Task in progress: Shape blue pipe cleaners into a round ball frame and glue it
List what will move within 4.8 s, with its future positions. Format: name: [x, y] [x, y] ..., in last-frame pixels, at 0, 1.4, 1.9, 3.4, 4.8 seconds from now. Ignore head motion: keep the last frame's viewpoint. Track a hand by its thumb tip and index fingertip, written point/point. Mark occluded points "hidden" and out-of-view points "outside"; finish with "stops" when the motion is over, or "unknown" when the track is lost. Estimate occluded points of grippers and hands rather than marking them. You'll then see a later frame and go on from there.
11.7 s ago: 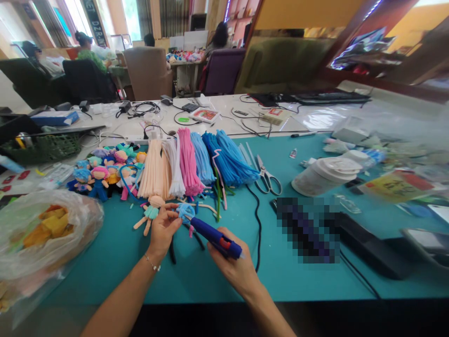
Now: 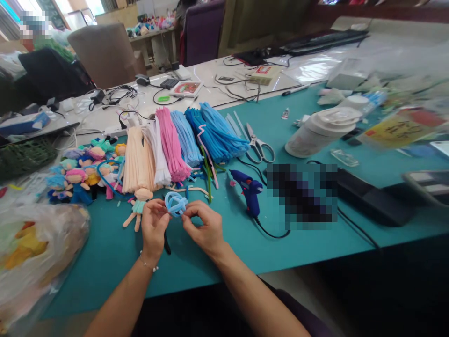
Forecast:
left hand: [168, 211]/[163, 208] [176, 213]/[173, 218] [176, 213]/[175, 218] [166, 206]/[166, 211] [175, 212]/[173, 217]

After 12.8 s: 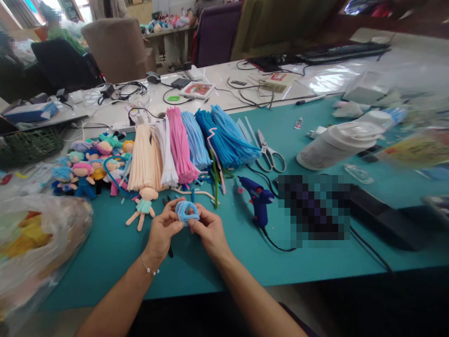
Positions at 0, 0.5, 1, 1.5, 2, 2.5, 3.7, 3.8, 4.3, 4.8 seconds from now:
left hand: [185, 220]/[181, 225] [183, 218]/[179, 224] [183, 218]/[180, 224] [183, 219]/[178, 224] [183, 219]/[179, 223] [185, 220]/[180, 225] [181, 219]/[178, 224] [182, 219]/[176, 223] [183, 220]/[176, 225] [172, 214]/[171, 216]
right hand: [185, 218]/[192, 227] [188, 218]/[190, 225] [186, 218]/[189, 225] [186, 218]/[188, 222] [186, 216]/[189, 220] [185, 217]/[189, 223] [189, 217]/[192, 224] [189, 216]/[192, 223] [185, 219]/[189, 223] [192, 210]/[189, 218]

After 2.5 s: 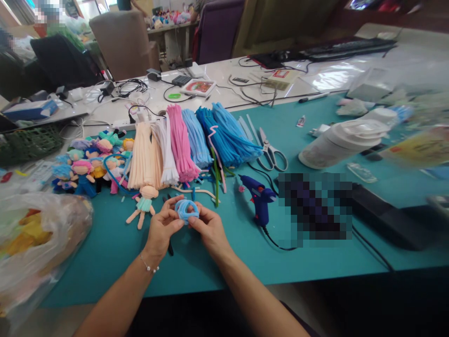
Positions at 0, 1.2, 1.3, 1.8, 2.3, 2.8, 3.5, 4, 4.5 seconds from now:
light blue pipe cleaner ball frame: [187, 211] [186, 212] [186, 212] [187, 211] [180, 212] [190, 201] [182, 202] stops
left hand: [185, 219]/[180, 224] [182, 218]/[179, 222] [182, 218]/[177, 222] [183, 218]/[177, 223] [172, 213]/[171, 215] [176, 208]/[174, 210] [187, 213]/[182, 215] [184, 212]/[180, 213] [184, 217]/[181, 222]
right hand: [186, 215]/[190, 221] [190, 216]/[192, 222] [189, 215]/[193, 222] [186, 217]/[190, 221] [192, 209]/[190, 216] [199, 202]/[204, 215] [187, 210]/[191, 219] [187, 212]/[191, 222] [189, 214]/[190, 219]

